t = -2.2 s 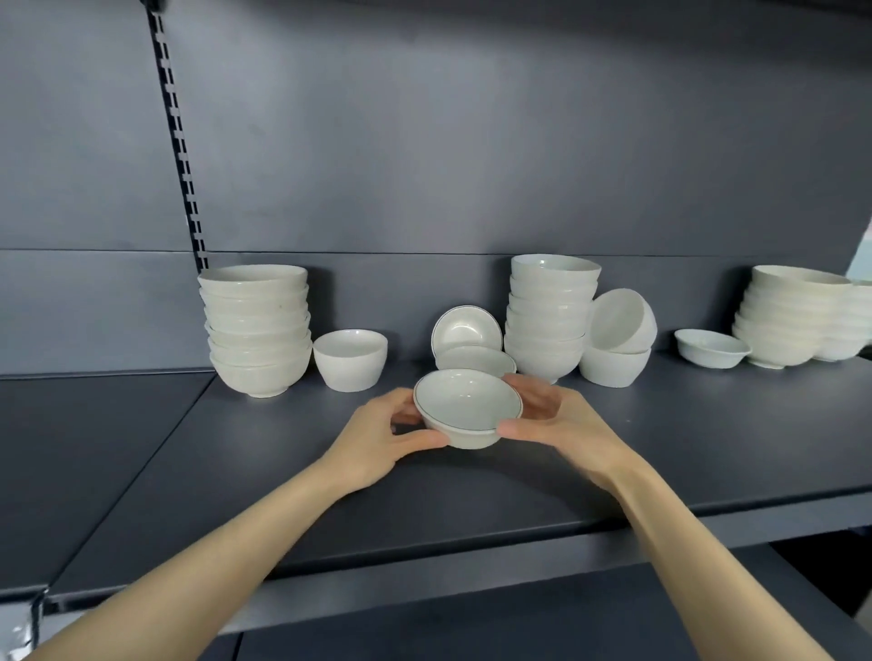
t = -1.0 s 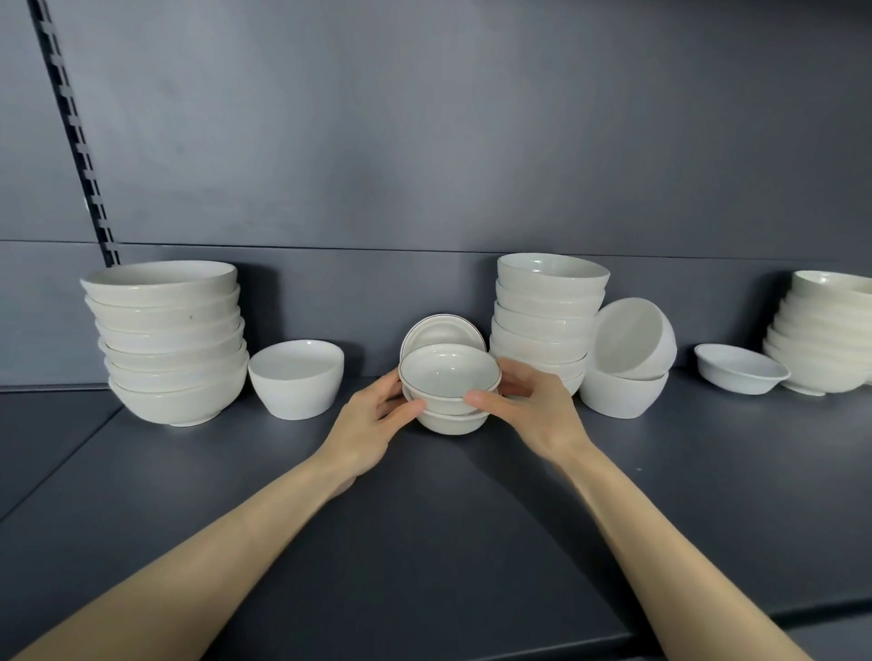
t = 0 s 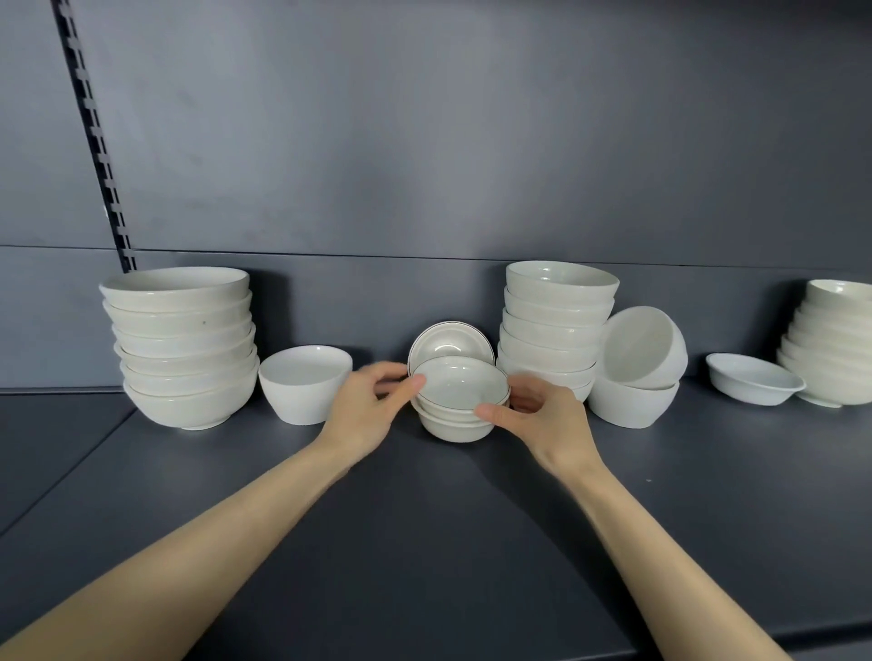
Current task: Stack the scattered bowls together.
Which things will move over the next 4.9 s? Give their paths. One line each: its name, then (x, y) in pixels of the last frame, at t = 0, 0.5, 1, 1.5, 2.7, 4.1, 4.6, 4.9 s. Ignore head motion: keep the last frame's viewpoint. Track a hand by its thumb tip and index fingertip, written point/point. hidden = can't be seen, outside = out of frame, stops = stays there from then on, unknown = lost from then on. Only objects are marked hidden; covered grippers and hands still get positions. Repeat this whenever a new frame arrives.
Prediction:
shallow white dish with dark rim: (459, 388) (458, 386) (458, 386) (455, 387) (457, 403) (454, 406) (484, 443) (621, 466)
shallow white dish: (456, 429) (456, 429) (456, 429) (456, 429) (456, 429) (452, 428) (483, 501) (686, 555)
small white dish with brown rim: (451, 342) (451, 342) (455, 340) (422, 289) (458, 373) (455, 375) (488, 398) (621, 411)
left hand: (421, 375)/(416, 370) (432, 334)/(422, 322) (427, 327)/(427, 331) (383, 252)/(383, 258) (420, 343)/(421, 356) (456, 413)/(439, 360) (488, 441)/(474, 382) (628, 464)/(614, 399)
right hand: (475, 405)/(487, 388) (477, 405)/(491, 382) (478, 405)/(493, 381) (473, 408)/(492, 381) (473, 419)/(491, 379) (466, 439)/(472, 399) (508, 483)/(519, 427) (654, 512)/(660, 454)

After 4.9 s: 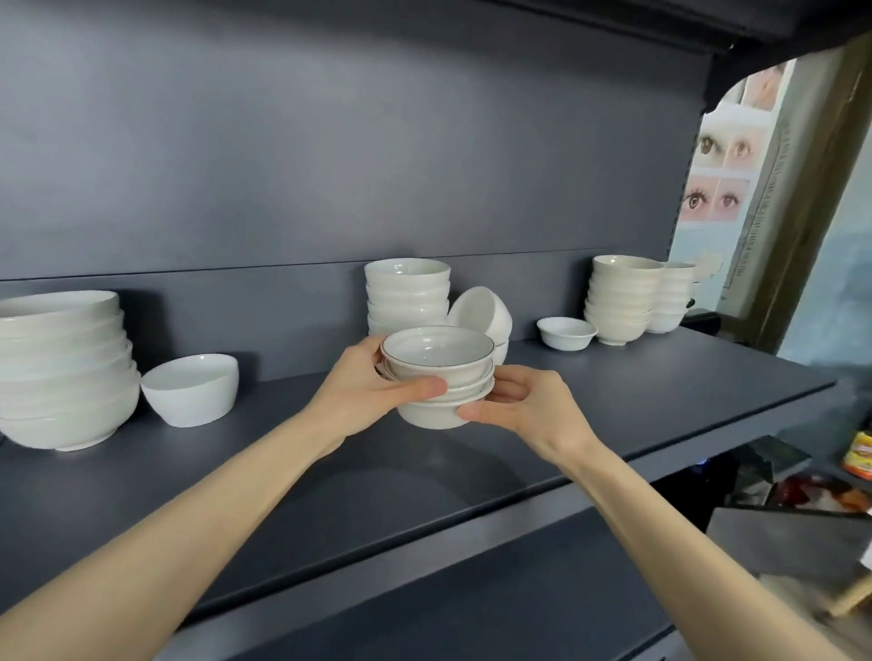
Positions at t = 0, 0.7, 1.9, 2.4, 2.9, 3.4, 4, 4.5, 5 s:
shallow white dish with dark rim: (437, 390) (628, 346) (583, 312) (581, 312) (575, 318) (570, 321) (602, 333) (609, 336) (610, 336)
shallow white dish: (437, 413) (630, 363) (586, 324) (583, 324) (576, 330) (571, 333) (604, 346) (610, 349) (610, 349)
small white dish with brown rim: (437, 354) (608, 323) (570, 297) (570, 298) (563, 303) (557, 307) (583, 316) stops
shallow bluish-white dish: (565, 333) (565, 333) (565, 333) (565, 333) (565, 347) (565, 348) (599, 360) (609, 362) (612, 361)
left hand: (440, 387)/(427, 346) (639, 342)/(605, 313) (590, 311)/(572, 283) (584, 311)/(575, 283) (582, 314)/(567, 289) (576, 319)/(557, 297) (617, 335)/(587, 305) (628, 335)/(598, 307) (613, 334)/(597, 306)
right hand: (460, 415)/(464, 379) (648, 364)/(646, 338) (593, 323)/(592, 304) (587, 325)/(582, 308) (583, 332)/(577, 317) (580, 332)/(573, 314) (616, 346)/(609, 328) (621, 347)/(607, 327) (623, 348)/(611, 326)

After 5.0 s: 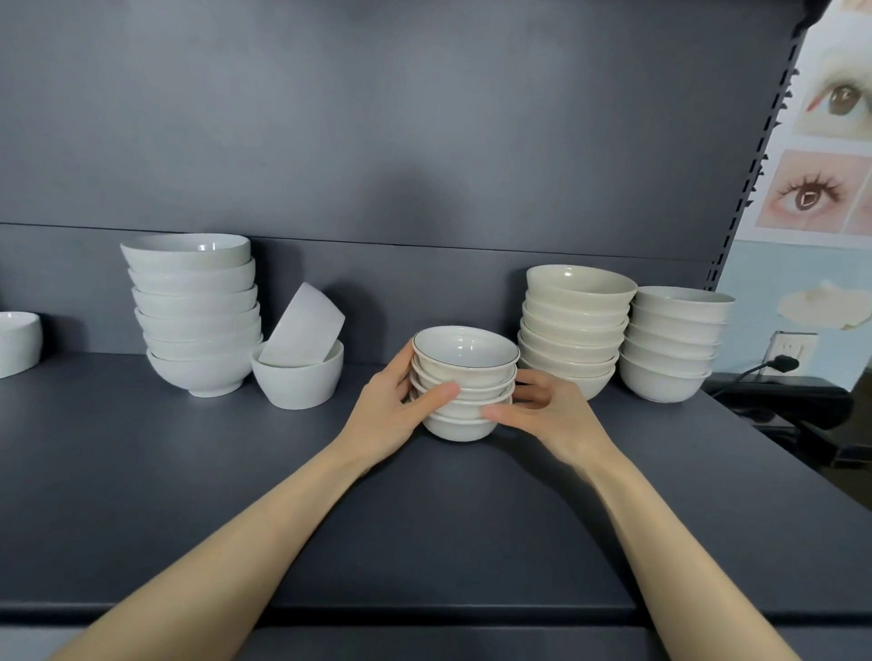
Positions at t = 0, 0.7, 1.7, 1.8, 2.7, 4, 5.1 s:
shallow white dish with dark rim: (463, 388) (472, 389) (487, 383) stops
shallow white dish: (462, 409) (470, 409) (489, 401) stops
small white dish with brown rim: (466, 353) (473, 354) (494, 355) stops
shallow bluish-white dish: (459, 429) (466, 428) (495, 416) stops
small deep white bowl: (304, 327) (304, 327) (304, 327) (304, 327) (297, 325) (315, 343) (76, 361)
small deep white bowl: (298, 383) (298, 383) (298, 383) (298, 383) (298, 383) (303, 389) (49, 430)
left hand: (455, 387)/(444, 337) (461, 389)/(448, 340) (3, 399)/(48, 290) outside (224, 385)/(232, 326) (276, 397)/(265, 358) outside
right hand: (483, 412)/(492, 374) (485, 416)/(501, 376) (192, 373)/(241, 297) (155, 374)/(208, 291) (270, 346)/(290, 280) (296, 360)/(319, 346) (12, 395)/(46, 359)

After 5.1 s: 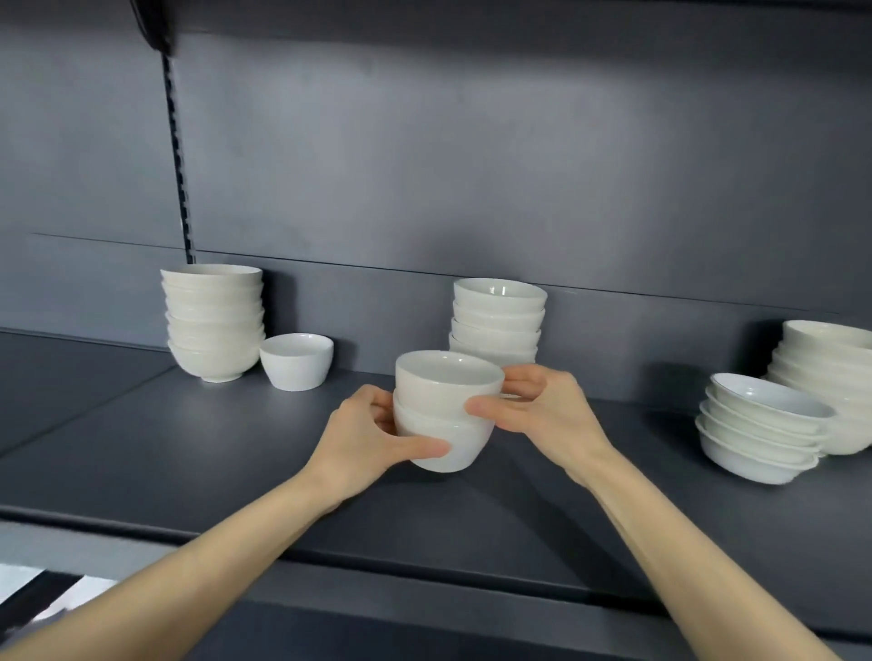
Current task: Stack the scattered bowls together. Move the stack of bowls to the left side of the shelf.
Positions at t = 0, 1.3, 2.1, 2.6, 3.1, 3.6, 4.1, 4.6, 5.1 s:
small deep white bowl: (448, 383) (293, 292) (350, 321) (352, 325) (352, 324) (354, 326) (353, 325) (365, 322) (365, 322)
small deep white bowl: (444, 439) (283, 328) (343, 354) (346, 360) (346, 359) (348, 361) stops
small deep white bowl: (297, 361) (297, 361) (348, 389) (351, 393) stops
left hand: (448, 455)/(404, 408) (293, 339)/(270, 309) (346, 363)/(329, 342) (348, 367)/(336, 333) (345, 367)/(330, 328) (346, 366)/(334, 328) (327, 371)/(327, 349) (367, 312)/(378, 266) (477, 315)/(475, 259)
right hand: (469, 410)/(480, 382) (308, 314)/(316, 284) (363, 339)/(369, 315) (362, 340)/(375, 317) (366, 343)/(381, 317) (368, 345)/(382, 318) (362, 340)/(385, 325) (468, 332)/(489, 292) (574, 319)/(582, 268)

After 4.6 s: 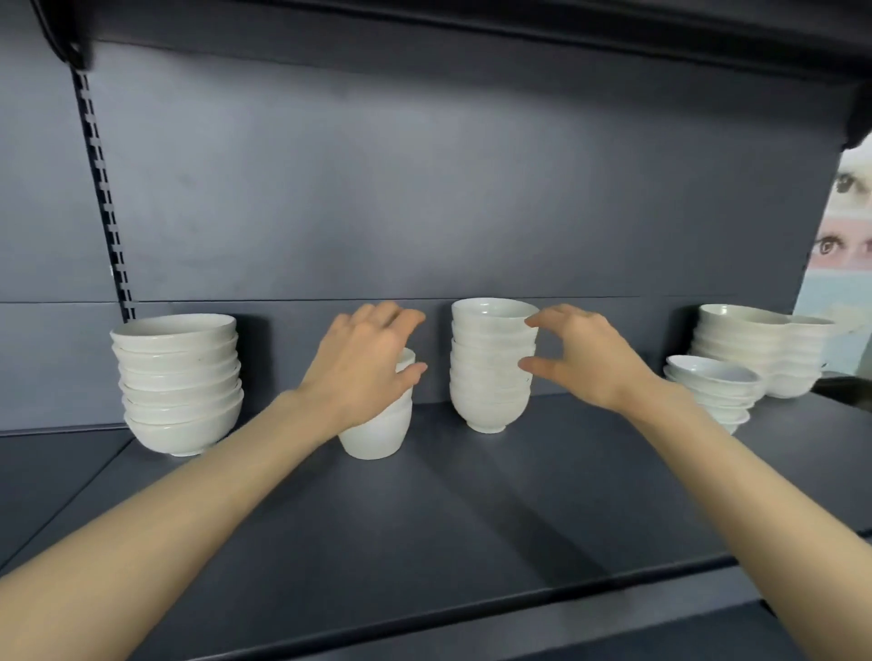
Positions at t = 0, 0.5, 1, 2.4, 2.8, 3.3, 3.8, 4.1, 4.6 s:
tall stack of white bowls: (492, 364) (492, 364) (492, 364) (499, 359) (501, 357) (510, 361) (573, 393) (592, 431) outside
left hand: (426, 353)/(421, 304) (520, 340)/(507, 287) (522, 382)/(477, 321) (518, 395)/(479, 349) (522, 398)/(487, 347) (528, 400)/(494, 349) (610, 443)/(552, 376) (636, 497)/(592, 412) outside/(64, 623)
right hand: (519, 357)/(523, 316) (596, 331)/(590, 284) (546, 339)/(549, 293) (512, 333)/(513, 314) (516, 333)/(511, 313) (527, 337)/(519, 320) (608, 362)/(574, 333) (646, 394)/(580, 343) (107, 641)/(180, 426)

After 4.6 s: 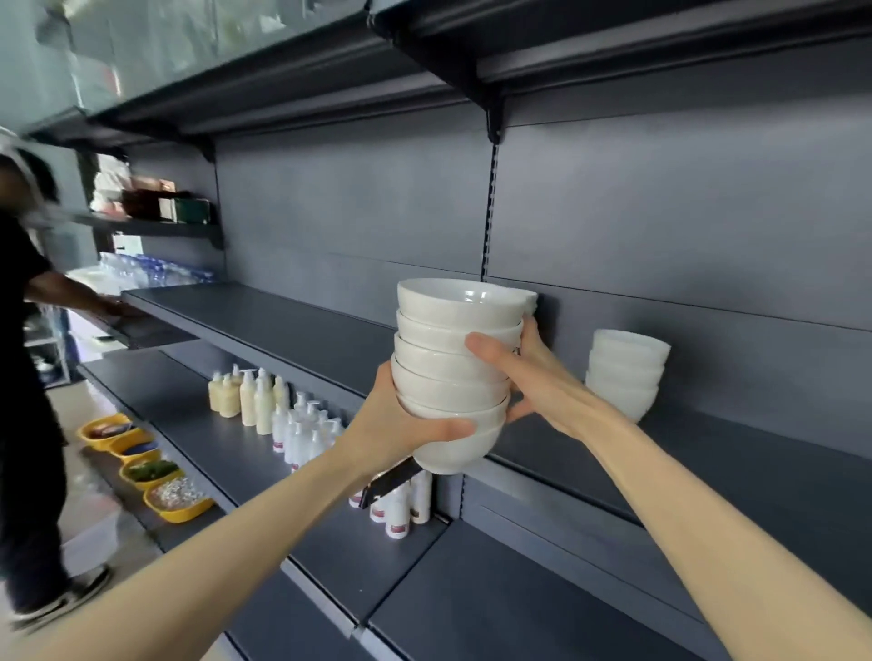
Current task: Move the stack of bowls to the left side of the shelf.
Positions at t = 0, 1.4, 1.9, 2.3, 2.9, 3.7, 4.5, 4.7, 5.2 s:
tall stack of white bowls: (456, 375) (200, 258) (230, 260) stops
left hand: (476, 431)/(446, 354) (201, 276)/(203, 251) (228, 276)/(235, 256) (230, 270)/(238, 252) (230, 274)/(240, 255) (233, 274)/(235, 252) (233, 268)/(241, 253) (223, 246)/(241, 244) (232, 242)/(237, 238)
right hand: (465, 334)/(492, 306) (198, 239)/(229, 236) (227, 244)/(255, 242) (231, 243)/(257, 242) (230, 247)/(258, 248) (229, 246)/(258, 247) (229, 243)/(254, 242) (230, 241)/(256, 240) (236, 250)/(255, 240)

